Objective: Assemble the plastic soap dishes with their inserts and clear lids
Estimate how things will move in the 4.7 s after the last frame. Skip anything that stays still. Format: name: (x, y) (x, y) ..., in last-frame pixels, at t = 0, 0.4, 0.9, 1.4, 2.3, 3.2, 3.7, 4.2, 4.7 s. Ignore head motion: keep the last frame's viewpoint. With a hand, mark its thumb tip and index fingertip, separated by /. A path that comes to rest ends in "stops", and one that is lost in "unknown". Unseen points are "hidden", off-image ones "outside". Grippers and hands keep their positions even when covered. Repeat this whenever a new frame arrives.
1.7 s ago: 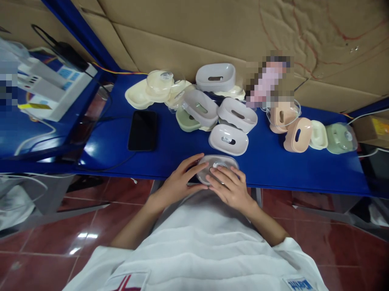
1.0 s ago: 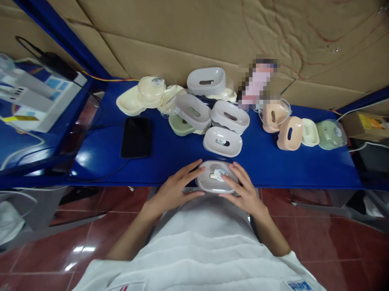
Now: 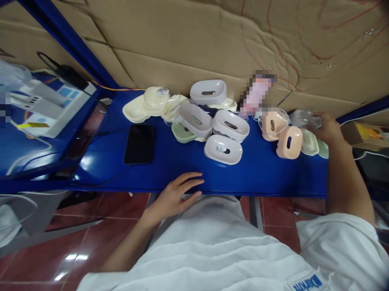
grey soap dish with clear lid: (315, 121) (306, 119) stops
cream soap dish base: (309, 143) (307, 138) (284, 178) (215, 179) (214, 192) hidden hidden hidden hidden
grey slotted insert: (223, 150) (223, 150) (223, 150) (223, 150) (219, 177) (211, 178) stops
clear lid with sticker: hidden hidden hidden hidden (220, 151) (220, 151) (235, 156) (210, 176) (210, 176)
left hand: (199, 191)/(205, 182) (198, 190)/(204, 182) (200, 190)/(205, 183) (200, 190)/(208, 185) (202, 188)/(208, 180) (200, 190)/(200, 185) (200, 193)/(202, 179) (201, 192)/(201, 171) (201, 194)/(201, 170)

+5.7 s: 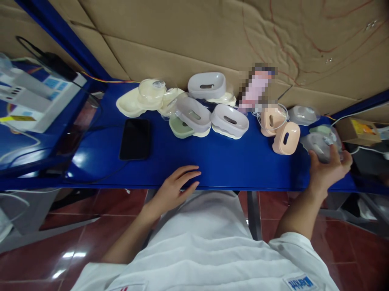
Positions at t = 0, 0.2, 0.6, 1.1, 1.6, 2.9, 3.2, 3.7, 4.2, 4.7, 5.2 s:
grey slotted insert: (322, 145) (310, 139) (311, 142) stops
clear lid with sticker: (325, 141) (313, 137) (315, 140) stops
peach slotted insert: (286, 138) (286, 138) (287, 139) (264, 158) (258, 152) (259, 153) (249, 156) (220, 168) (214, 171) stops
cream soap dish base: (131, 102) (131, 102) (131, 102) (131, 102) (134, 103) (117, 128) (170, 167) (214, 183) hidden hidden hidden
left hand: (196, 182)/(201, 175) (196, 182)/(201, 175) (197, 181)/(201, 176) (196, 181)/(202, 173) (146, 117)/(129, 97) (115, 143)/(100, 138) (155, 178)/(153, 174) (198, 183)/(206, 171) (202, 186)/(209, 181) (177, 124)/(162, 103) (172, 108)/(166, 104)
right hand: (304, 150)/(332, 146) (300, 144)/(320, 141) (275, 153)/(285, 146) (262, 177)/(261, 168) (248, 170)/(249, 159) (249, 169)/(252, 158) (248, 173)/(245, 164) (228, 184)/(219, 179) (220, 186)/(216, 183) stops

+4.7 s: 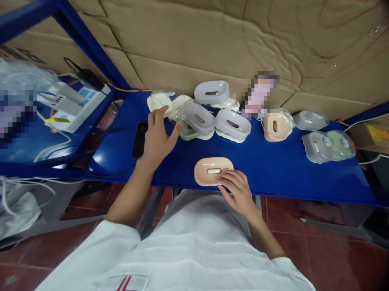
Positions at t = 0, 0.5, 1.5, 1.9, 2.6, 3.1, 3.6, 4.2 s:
peach slotted insert: (213, 171) (214, 170) (217, 164) (216, 165) (215, 165) (218, 166) (256, 160) (299, 152)
clear lid with sticker: (177, 110) (175, 108) (216, 162) (215, 162) (215, 163) (219, 164) (257, 158) (303, 150)
left hand: (182, 125)/(170, 106) (179, 111)/(173, 107) (205, 179)/(213, 165) (211, 180)/(216, 156) (209, 178)/(216, 158) (210, 182)/(215, 159) (208, 177)/(215, 162) (208, 176)/(213, 167)
right hand: (220, 186)/(216, 181) (220, 185)/(215, 180) (225, 181)/(225, 165) (223, 181)/(224, 165) (222, 182)/(225, 169) (228, 182)/(230, 169) unknown

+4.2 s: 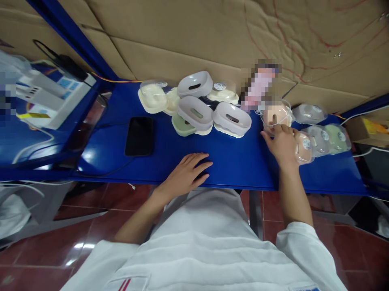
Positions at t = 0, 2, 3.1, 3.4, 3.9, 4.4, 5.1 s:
peach slotted insert: (276, 119) (302, 175) (217, 166) (217, 165) (217, 163) stops
cream soap dish base: (152, 98) (163, 133) hidden hidden hidden hidden hidden
clear lid with sticker: (154, 86) (154, 86) (154, 86) (154, 86) (155, 87) (206, 149) (215, 160)
left hand: (207, 173)/(213, 164) (148, 150)/(145, 143) (208, 187)/(214, 170) (206, 186)/(213, 172) (159, 100)/(147, 82) (198, 166)/(199, 154) (214, 178)/(217, 169)
right hand: (265, 132)/(271, 125) (315, 190)/(316, 168) (224, 181)/(216, 176) (222, 181)/(215, 175) (222, 179)/(217, 171) (230, 177)/(238, 162) (223, 178)/(225, 165)

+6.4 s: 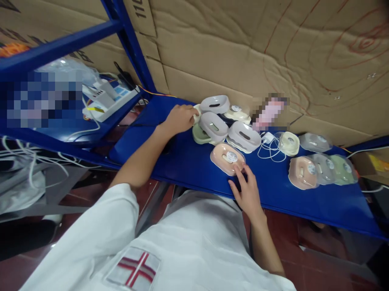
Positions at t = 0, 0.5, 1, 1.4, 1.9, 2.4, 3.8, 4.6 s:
peach slotted insert: (227, 159) (227, 159) (239, 166) (343, 205) (332, 201) stops
clear lid with sticker: (230, 158) (230, 157) (242, 164) (349, 204) (336, 199) stops
grey slotted insert: (213, 127) (213, 127) (213, 127) (213, 127) (213, 127) (213, 127) (209, 144) (248, 142)
cream soap dish base: (217, 142) (217, 142) (217, 142) (217, 142) (217, 142) hidden (211, 127) (206, 136)
grey slotted insert: (215, 105) (215, 105) (205, 107) stops
left hand: (191, 118)/(197, 117) (192, 125)/(193, 121) (193, 127)/(196, 122) (193, 128)/(196, 122) (194, 124)/(195, 118) (198, 117)/(199, 114) (197, 136)/(203, 134) (196, 148)/(202, 142)
right hand: (231, 182)/(234, 165) (230, 182)/(233, 166) (239, 180)/(247, 165) (320, 207)/(365, 214) (315, 196)/(360, 207) (214, 160)/(210, 151) (213, 165)/(213, 159) (252, 164)/(255, 159)

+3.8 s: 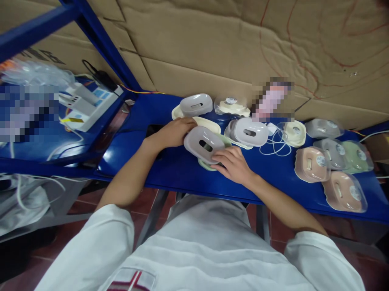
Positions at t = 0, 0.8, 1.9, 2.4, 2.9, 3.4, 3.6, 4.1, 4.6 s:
grey slotted insert: (205, 145) (247, 141) (231, 184) (225, 180) (225, 178) stops
cream soap dish base: (205, 125) (197, 140) (214, 169) hidden hidden hidden hidden hidden hidden
clear lid with sticker: (230, 103) (230, 103) (230, 103) (230, 103) (230, 103) (231, 103) (233, 104) (233, 172) (227, 174)
left hand: (191, 136)/(198, 133) (188, 154)/(195, 146) (215, 197)/(220, 189) (214, 195)/(216, 187) (210, 184)/(214, 181) (225, 114)/(230, 98) (226, 112)/(231, 100) (214, 184)/(227, 173) (216, 189)/(222, 179)
right hand: (211, 167)/(211, 160) (254, 165)/(257, 159) (248, 206)/(243, 201) (231, 202)/(229, 190) (229, 194)/(226, 184) (229, 192)/(230, 176) (228, 192)/(230, 176) (230, 195)/(258, 175) (230, 192)/(241, 173)

